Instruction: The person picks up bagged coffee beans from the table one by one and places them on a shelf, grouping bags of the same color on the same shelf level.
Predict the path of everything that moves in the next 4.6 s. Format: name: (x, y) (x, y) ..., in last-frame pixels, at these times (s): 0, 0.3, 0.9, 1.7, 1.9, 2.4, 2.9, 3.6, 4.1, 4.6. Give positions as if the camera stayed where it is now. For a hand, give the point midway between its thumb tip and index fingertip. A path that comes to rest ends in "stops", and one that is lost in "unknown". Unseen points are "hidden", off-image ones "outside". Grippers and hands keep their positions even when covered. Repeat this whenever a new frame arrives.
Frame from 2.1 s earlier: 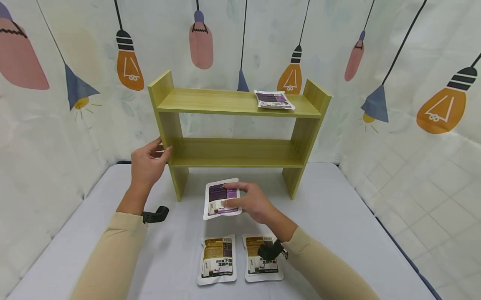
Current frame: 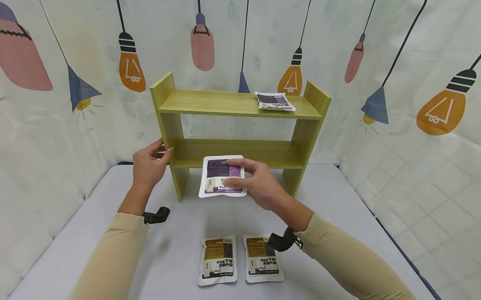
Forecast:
purple and white coffee bag: (223, 177) (223, 174) (223, 165) (218, 151) (217, 145) (216, 134) (215, 128) (214, 121) (215, 117) (215, 115)
right hand: (218, 173) (218, 170) (218, 160) (214, 146) (214, 140) (212, 129) (211, 122) (211, 115) stops

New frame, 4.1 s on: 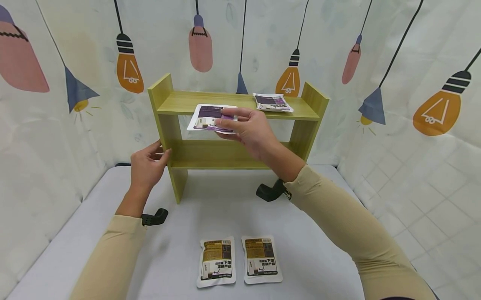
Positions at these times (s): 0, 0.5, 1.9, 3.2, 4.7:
purple and white coffee bag: (213, 118) (213, 116) (214, 109) (214, 104) (212, 101)

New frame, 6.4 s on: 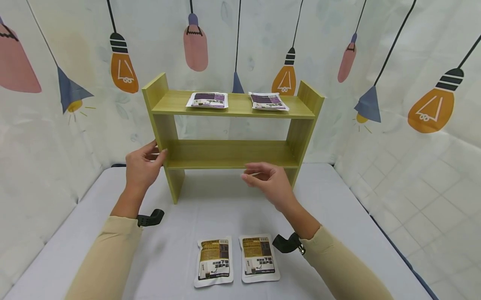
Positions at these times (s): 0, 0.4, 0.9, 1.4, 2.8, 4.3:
right hand: (236, 173) (243, 186) (254, 201) (258, 220) (255, 249) (249, 255)

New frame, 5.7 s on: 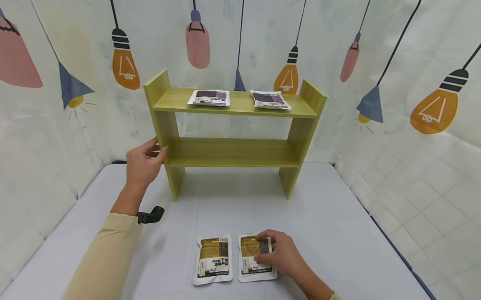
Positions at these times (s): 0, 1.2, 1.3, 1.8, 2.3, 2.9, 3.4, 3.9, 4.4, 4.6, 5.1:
brown and white coffee bag: (257, 257) (255, 255) (255, 254) (257, 242) (258, 231) (261, 219) (262, 211) (264, 204) (265, 194) (266, 190) (267, 182)
right hand: (247, 254) (246, 252) (246, 252) (250, 239) (252, 228) (256, 216) (258, 208) (259, 200) (261, 191) (262, 187) (264, 179)

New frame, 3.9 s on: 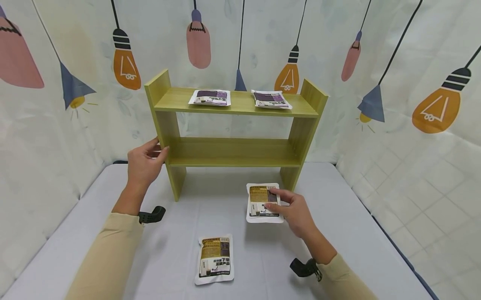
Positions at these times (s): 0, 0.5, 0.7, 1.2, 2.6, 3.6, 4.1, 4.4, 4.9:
brown and white coffee bag: (265, 203) (266, 194) (266, 190) (268, 182) (269, 170) (268, 166) (268, 162) (268, 159) (268, 157)
right hand: (260, 200) (262, 191) (263, 187) (265, 178) (265, 168) (266, 171) (265, 167) (265, 166) (265, 163)

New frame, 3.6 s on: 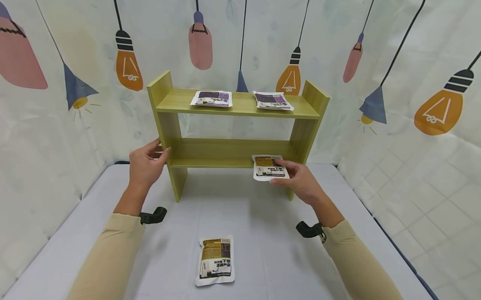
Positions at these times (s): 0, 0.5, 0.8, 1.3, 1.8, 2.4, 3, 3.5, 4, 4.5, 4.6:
brown and white coffee bag: (270, 167) (270, 163) (269, 160) (269, 158) (269, 154) stops
right hand: (267, 172) (267, 168) (267, 167) (266, 165) (267, 162) (268, 160) (268, 159) (267, 161) (264, 169) (258, 182) (256, 185)

